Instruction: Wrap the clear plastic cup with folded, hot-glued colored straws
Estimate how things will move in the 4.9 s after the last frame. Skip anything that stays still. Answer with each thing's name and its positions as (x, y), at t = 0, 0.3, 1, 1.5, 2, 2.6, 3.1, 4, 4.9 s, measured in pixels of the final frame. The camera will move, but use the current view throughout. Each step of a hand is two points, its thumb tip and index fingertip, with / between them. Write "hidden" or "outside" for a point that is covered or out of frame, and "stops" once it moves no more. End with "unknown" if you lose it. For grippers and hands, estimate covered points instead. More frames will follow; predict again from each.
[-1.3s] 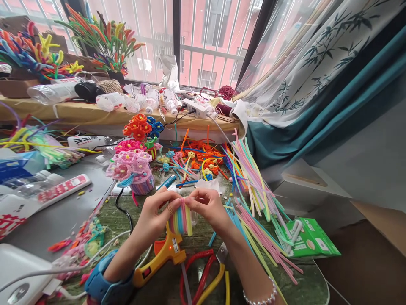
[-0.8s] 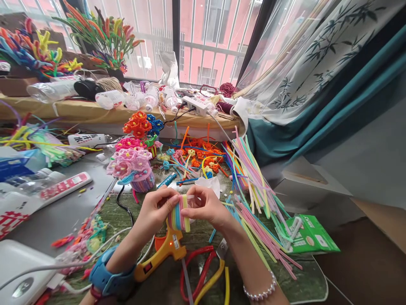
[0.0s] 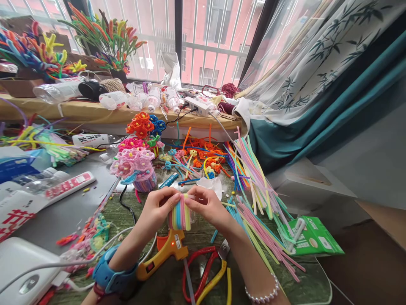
plastic cup wrapped in colored straws: (180, 213) (180, 213) (181, 214) (179, 212) (179, 209) (182, 204) (183, 202) (182, 204) (180, 206)
left hand: (183, 196)/(181, 205) (183, 196)/(182, 204) (184, 197)/(183, 207) (183, 197)/(181, 205) (184, 194)/(183, 198) (187, 203)/(189, 190) (182, 194)/(184, 186) (183, 195)/(184, 186) (184, 197)/(187, 192)
right hand: (184, 201)/(189, 204) (183, 202)/(189, 204) (183, 197)/(189, 206) (182, 214)/(190, 206) (182, 216)/(186, 201) (183, 220)/(182, 195) (179, 225)/(182, 189) (181, 219)/(179, 192) (185, 200)/(186, 199)

